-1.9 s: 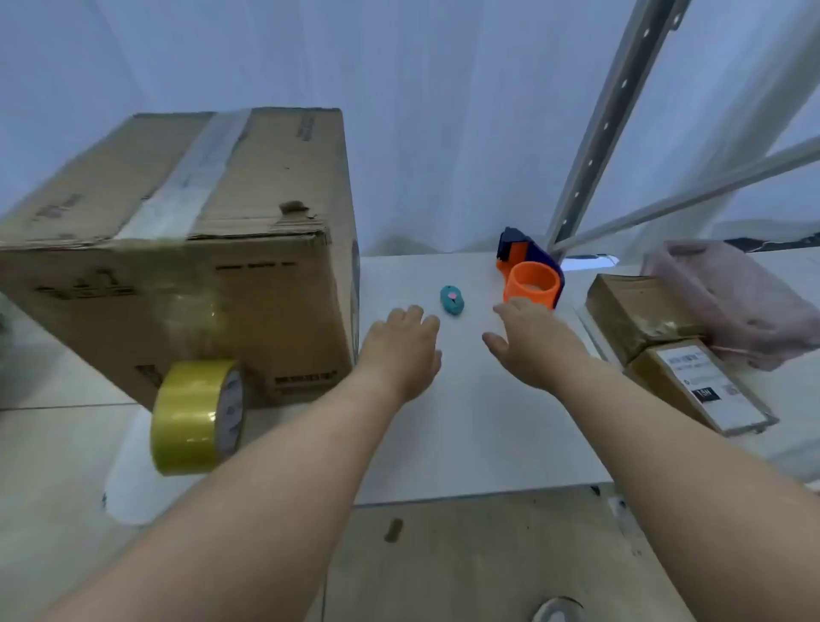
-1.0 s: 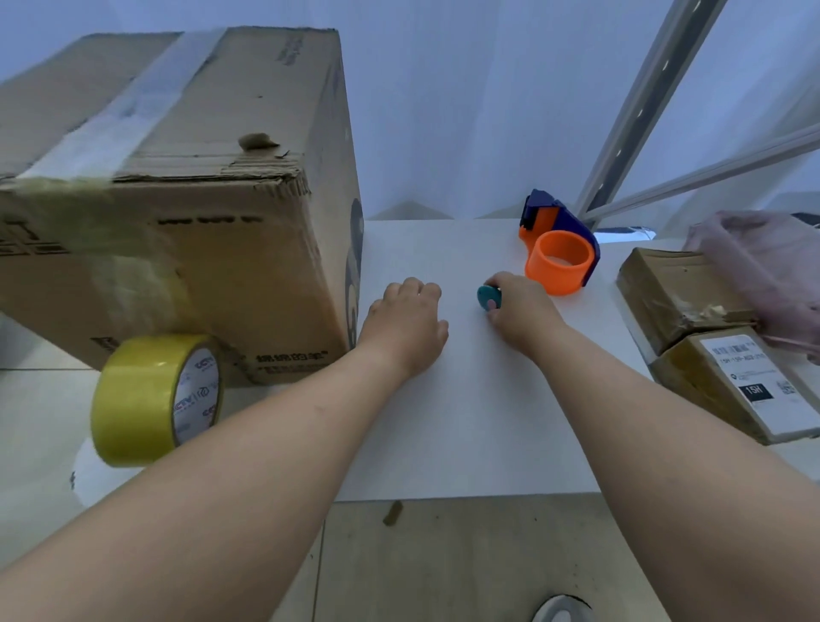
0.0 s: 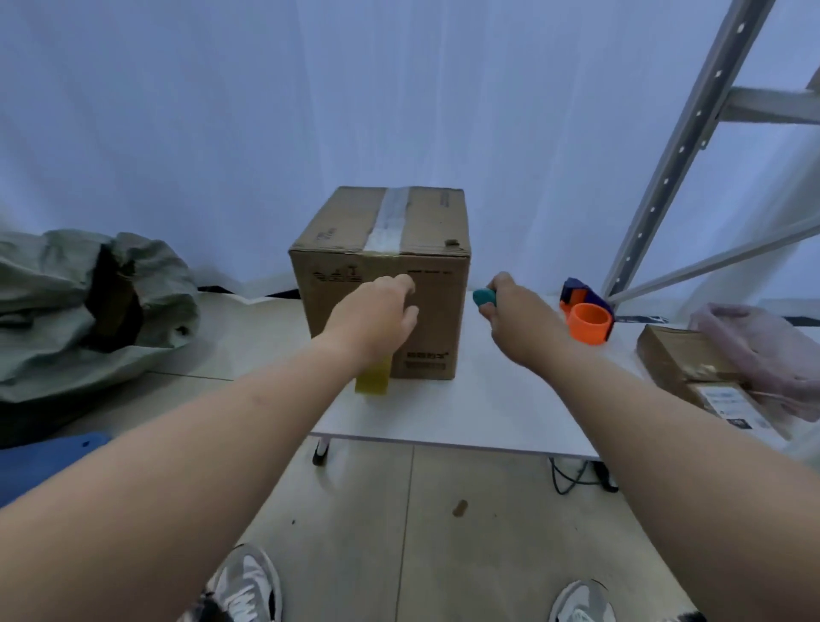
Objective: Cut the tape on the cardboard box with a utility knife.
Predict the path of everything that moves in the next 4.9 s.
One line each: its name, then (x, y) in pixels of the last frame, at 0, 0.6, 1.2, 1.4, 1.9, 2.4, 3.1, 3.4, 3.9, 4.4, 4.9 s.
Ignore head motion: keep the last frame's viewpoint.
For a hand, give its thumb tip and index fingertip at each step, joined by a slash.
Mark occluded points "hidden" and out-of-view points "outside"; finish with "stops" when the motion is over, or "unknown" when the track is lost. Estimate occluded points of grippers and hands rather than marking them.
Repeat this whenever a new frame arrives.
small teal utility knife: (484, 298) (398, 292) (397, 296) (397, 294) (398, 298) (402, 304) (399, 299) (402, 301) (395, 307) (391, 308) (374, 315)
left hand: (417, 300)/(414, 281) (366, 305)/(356, 304) (379, 328)/(369, 325) (376, 328)/(375, 325) (374, 321)/(375, 325) (382, 327)/(375, 325) (375, 324)/(377, 326) (377, 323)/(377, 327) (371, 324)/(373, 324) (373, 326)/(373, 327) (370, 320)/(372, 325)
right hand: (486, 303)/(488, 297) (396, 296)/(391, 275) (398, 296)/(383, 278) (397, 294)/(383, 279) (406, 300)/(388, 284) (396, 306)/(394, 293) (399, 303)/(400, 290) (402, 301)/(394, 291) (396, 306)/(388, 297) (389, 313)/(393, 307) (379, 323)/(380, 313)

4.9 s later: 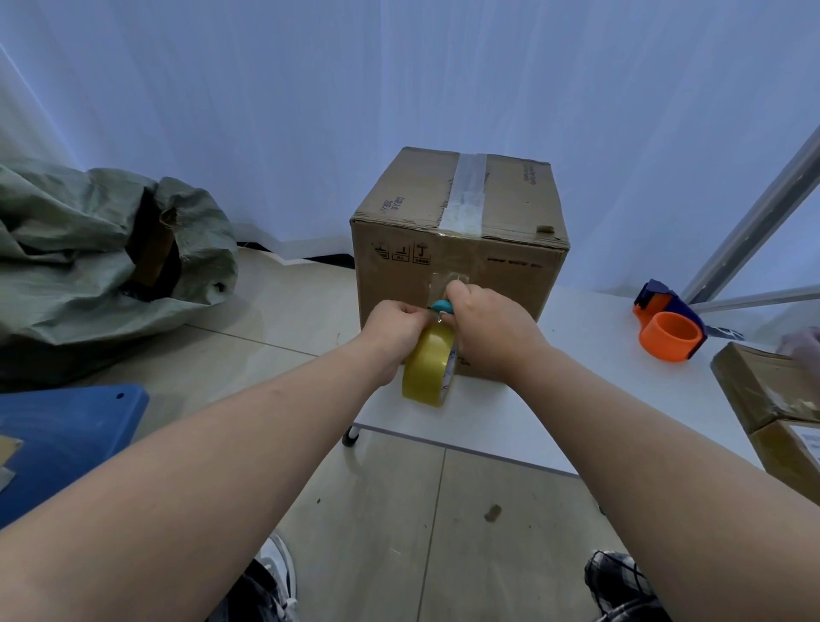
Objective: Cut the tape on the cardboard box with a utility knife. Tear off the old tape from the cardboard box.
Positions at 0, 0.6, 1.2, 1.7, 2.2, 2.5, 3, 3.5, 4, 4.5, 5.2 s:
small teal utility knife: (443, 307) (439, 307) (435, 309) (437, 309) (447, 312) (453, 316) (449, 321) (536, 335) (682, 363) (648, 409) (648, 410)
yellowish roll of packing tape: (430, 364) (429, 366) (428, 367) (427, 368) (429, 368) (428, 368) (419, 383) (449, 398) (612, 392) (589, 359) (582, 364)
left hand: (434, 311)/(434, 314) (430, 311)/(433, 319) (428, 311)/(427, 317) (430, 313)/(428, 321) (432, 310)/(432, 320) (432, 312)/(433, 321) (428, 332)/(430, 342) (480, 353)/(477, 353) (628, 377)/(629, 357) (591, 375)/(622, 364) (558, 352)/(563, 336)
right hand: (446, 315)/(448, 304) (445, 314)/(442, 301) (443, 320)/(439, 306) (455, 324)/(444, 304) (459, 327)/(453, 309) (465, 334)/(459, 313) (465, 329)/(455, 316) (533, 335)/(529, 330) (678, 362)/(683, 348) (648, 404)/(656, 401) (615, 322)/(616, 321)

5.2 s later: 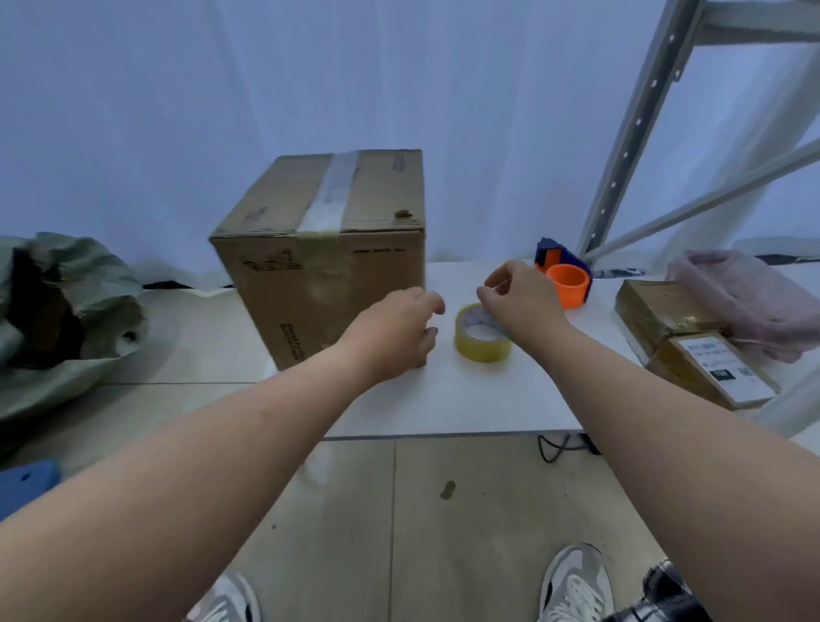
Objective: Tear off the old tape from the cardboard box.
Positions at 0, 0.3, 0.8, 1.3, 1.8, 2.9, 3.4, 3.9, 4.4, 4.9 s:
large taped cardboard box: (331, 250) (331, 250) (338, 252) (360, 250) stops
left hand: (435, 323)/(441, 307) (308, 307)/(309, 298) (293, 291)/(243, 208) (306, 295)/(275, 223) (308, 296)/(278, 226) (302, 295)/(277, 228) (305, 297)/(279, 227) (303, 291)/(279, 231) stops
right hand: (483, 284)/(485, 283) (370, 295)/(367, 283) (364, 302)/(351, 284) (373, 287)/(378, 286) (372, 288)/(375, 290) (362, 299)/(361, 301) (364, 296)/(370, 306) (369, 300)/(370, 302) (372, 304)/(368, 305) (363, 297)/(364, 298)

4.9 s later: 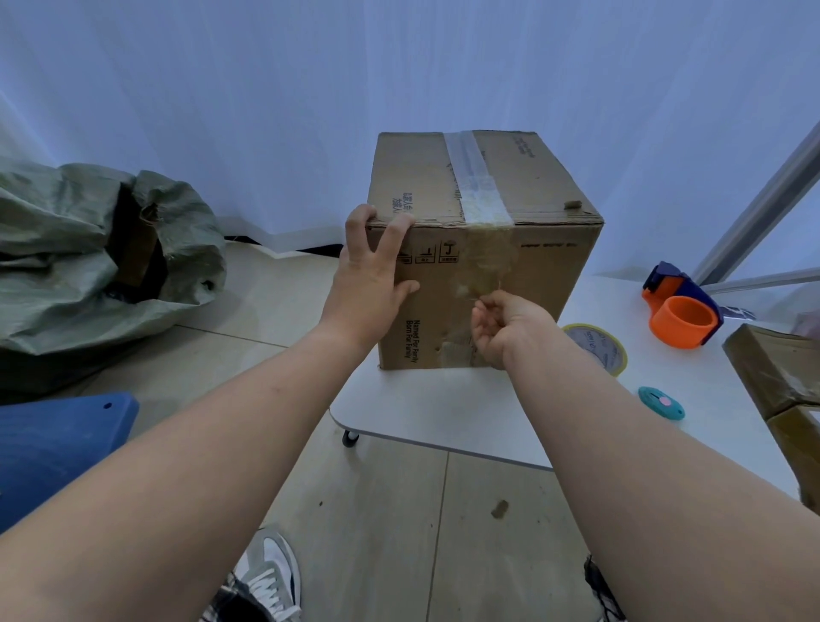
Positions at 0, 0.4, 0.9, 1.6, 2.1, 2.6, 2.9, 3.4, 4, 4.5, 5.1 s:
large taped cardboard box: (478, 244) (475, 241) (471, 238) (471, 238) (471, 244) (470, 245) (468, 245) (469, 245) (467, 244) (462, 246) (449, 241)
left hand: (413, 281)/(409, 220) (408, 279)/(409, 216) (405, 272)/(406, 210) (480, 266)/(460, 205) (485, 230)/(466, 210) (476, 266)/(467, 206) (456, 292)/(452, 204) (489, 268)/(473, 209) (495, 247)/(500, 185) (492, 247)/(481, 205) (459, 244)/(456, 213)
right hand: (475, 300)/(481, 303) (500, 252)/(503, 260) (463, 255)/(494, 205) (495, 269)/(513, 203) (510, 255)/(528, 209) (494, 255)/(527, 216) (471, 260)/(533, 219) (502, 270)/(527, 214) (536, 252)/(524, 212) (530, 257)/(519, 212) (496, 257)/(501, 206)

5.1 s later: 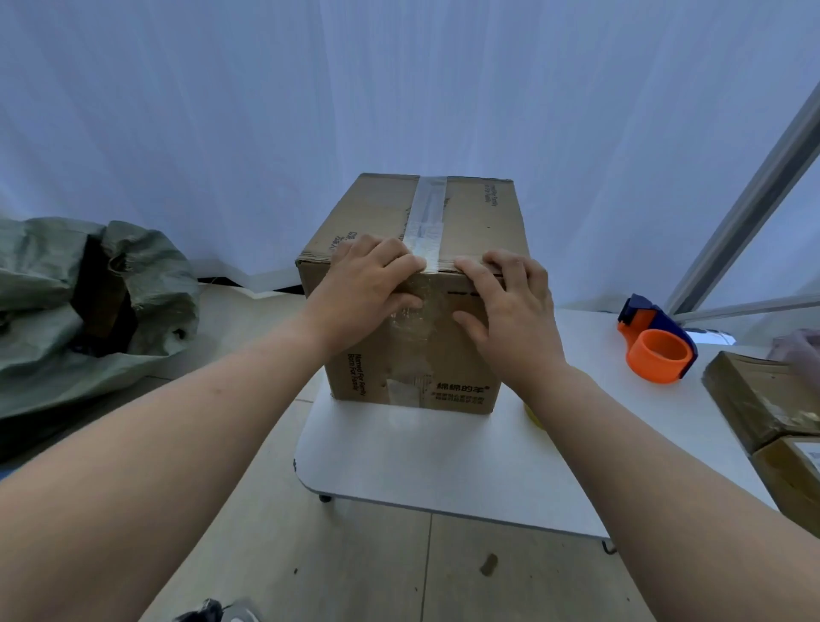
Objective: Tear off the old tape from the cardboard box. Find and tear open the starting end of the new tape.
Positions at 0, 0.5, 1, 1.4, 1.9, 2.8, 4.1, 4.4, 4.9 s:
yellowish roll of packing tape: (533, 415) (533, 415) (533, 415) (533, 415) (582, 406) (559, 384) (552, 383) (564, 394) (558, 384)
large taped cardboard box: (415, 289) (404, 260) stops
left hand: (419, 298)/(416, 265) (415, 285)/(407, 234) (431, 250)/(423, 212) (560, 342)/(560, 311) (586, 417)/(579, 390) (562, 377)/(553, 378) (574, 358)/(554, 348) (579, 366)/(571, 353) (572, 367)/(561, 352)
right hand: (458, 308)/(460, 257) (442, 263)/(441, 225) (516, 271)/(499, 214) (664, 385)/(651, 334) (617, 423)/(624, 388) (582, 369)/(579, 367) (597, 344)/(587, 341) (613, 346)/(604, 331) (585, 357)/(583, 346)

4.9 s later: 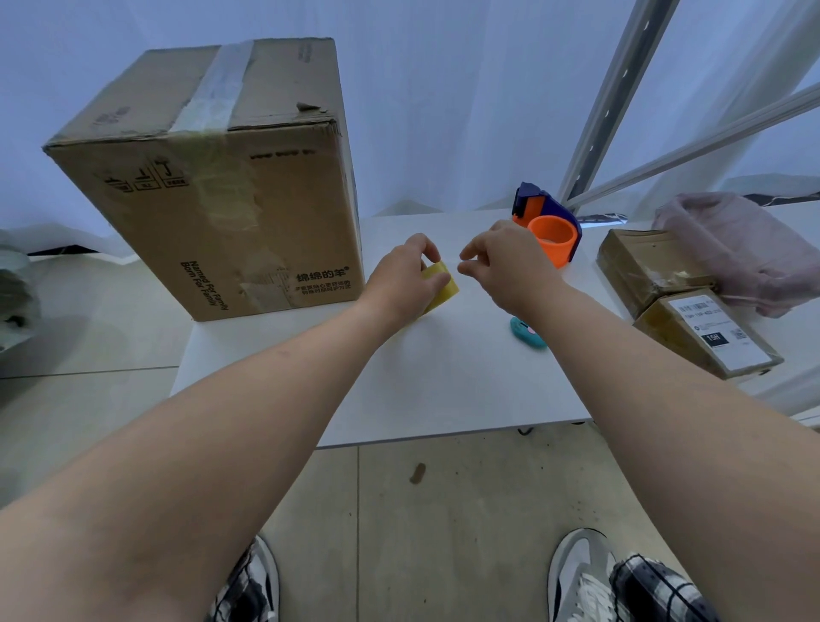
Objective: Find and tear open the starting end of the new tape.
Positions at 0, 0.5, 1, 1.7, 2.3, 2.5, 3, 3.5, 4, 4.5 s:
yellowish roll of packing tape: (436, 289) (434, 302) (455, 303) (451, 312) (444, 312) (450, 311) (453, 301) (431, 306) (431, 309) (440, 306)
left hand: (448, 267)/(438, 253) (450, 267)/(454, 256) (458, 259)/(452, 261) (450, 261)/(450, 267) (451, 257)/(445, 251) (444, 267)/(443, 269) (478, 303)/(447, 257) (457, 299)/(434, 263) (446, 276)/(434, 274) (443, 279)/(427, 273)
right hand: (460, 253)/(460, 243) (461, 248)/(462, 248) (454, 245)/(459, 228) (467, 256)/(464, 250) (452, 258)/(447, 265) (454, 256)/(451, 254) (459, 248)/(456, 250) (442, 253)/(438, 254) (441, 265)/(435, 244) (450, 251)/(440, 252)

